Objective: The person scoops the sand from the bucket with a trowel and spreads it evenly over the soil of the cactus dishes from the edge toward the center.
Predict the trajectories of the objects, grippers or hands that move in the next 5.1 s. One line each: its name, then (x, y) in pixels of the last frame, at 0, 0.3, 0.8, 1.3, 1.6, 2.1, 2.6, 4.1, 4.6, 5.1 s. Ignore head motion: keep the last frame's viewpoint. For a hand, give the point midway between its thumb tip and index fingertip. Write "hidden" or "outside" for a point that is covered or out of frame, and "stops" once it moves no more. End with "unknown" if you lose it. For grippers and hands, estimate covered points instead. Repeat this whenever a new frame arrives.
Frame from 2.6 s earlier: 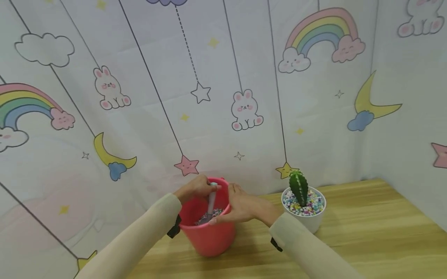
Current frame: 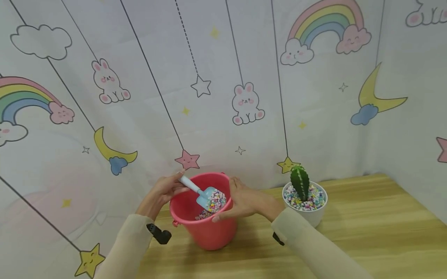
light blue trowel: (200, 193) (198, 191) (196, 189) (194, 190) (195, 189) (198, 188) (205, 186) (246, 182) (253, 179) (260, 178)
left hand: (182, 174) (178, 173) (173, 171) (171, 173) (171, 172) (172, 172) (176, 170) (218, 165) (226, 163) (233, 161)

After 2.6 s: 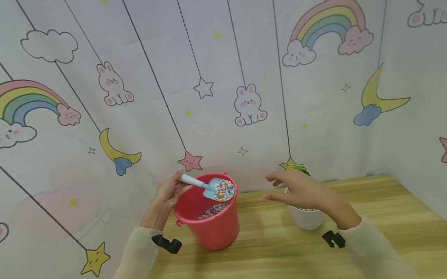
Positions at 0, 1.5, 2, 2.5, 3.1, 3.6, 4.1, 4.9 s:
light blue trowel: (207, 187) (249, 183) (255, 180) (262, 178) (264, 177) (266, 176) (268, 179) (265, 181)
left hand: (180, 171) (220, 165) (229, 164) (236, 162) (239, 160) (242, 160) stops
right hand: (261, 187) (312, 188) (310, 194) (309, 195) (305, 196) stops

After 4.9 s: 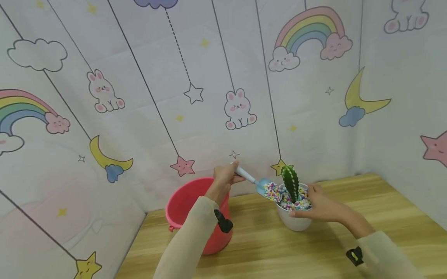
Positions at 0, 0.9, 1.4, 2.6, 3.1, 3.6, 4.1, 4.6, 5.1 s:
light blue trowel: (256, 182) (256, 181) (256, 181) (259, 182) (264, 184) (262, 181) (254, 175) (237, 167) (210, 169)
left hand: (234, 164) (235, 164) (236, 163) (241, 161) (246, 161) (246, 158) (236, 152) (217, 143) (192, 144)

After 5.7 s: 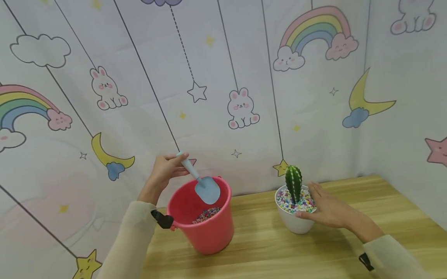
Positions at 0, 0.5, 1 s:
light blue trowel: (199, 179) (196, 192) (197, 201)
left hand: (184, 156) (185, 170) (186, 179)

